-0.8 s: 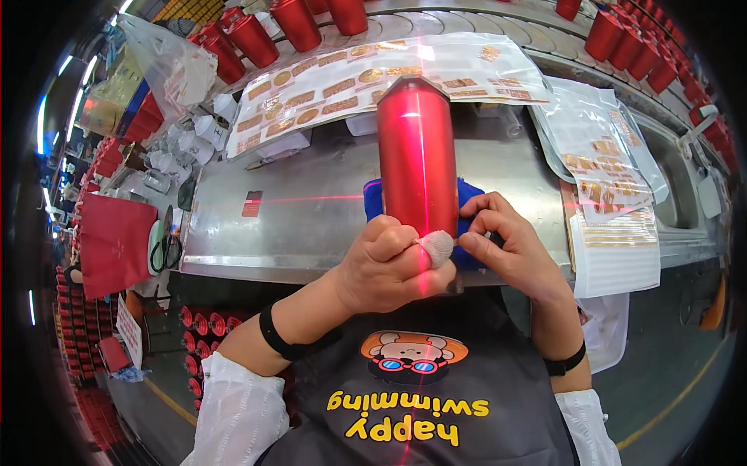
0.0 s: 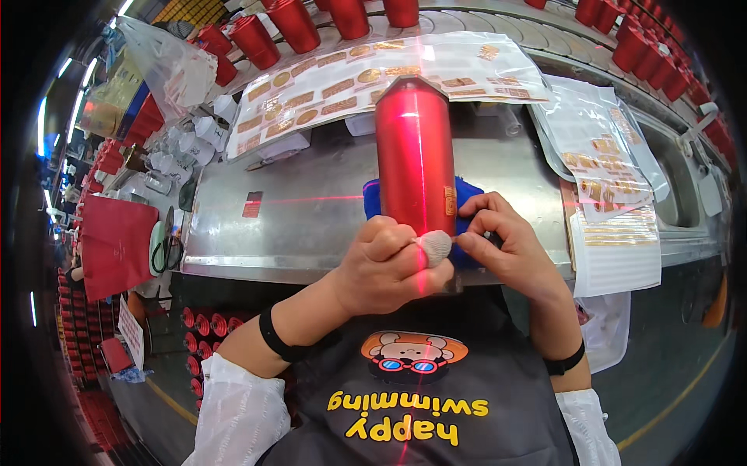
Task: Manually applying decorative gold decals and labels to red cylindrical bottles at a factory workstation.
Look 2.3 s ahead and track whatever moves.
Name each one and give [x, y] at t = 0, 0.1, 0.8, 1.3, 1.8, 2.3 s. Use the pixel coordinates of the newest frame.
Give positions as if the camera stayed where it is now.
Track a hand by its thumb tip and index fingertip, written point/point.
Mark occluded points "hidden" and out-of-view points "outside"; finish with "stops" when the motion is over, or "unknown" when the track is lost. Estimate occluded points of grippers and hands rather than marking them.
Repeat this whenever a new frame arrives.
left hand: [428, 274]/[441, 270] [429, 274]/[439, 271] [421, 240]/[428, 226] [419, 247]/[425, 232] [407, 238]/[394, 205] [411, 249]/[387, 200]
right hand: [461, 243]/[472, 242] [468, 240]/[471, 235] [480, 254]/[468, 219] [444, 266]/[451, 237] [441, 254]/[453, 250] [452, 245]/[463, 241]

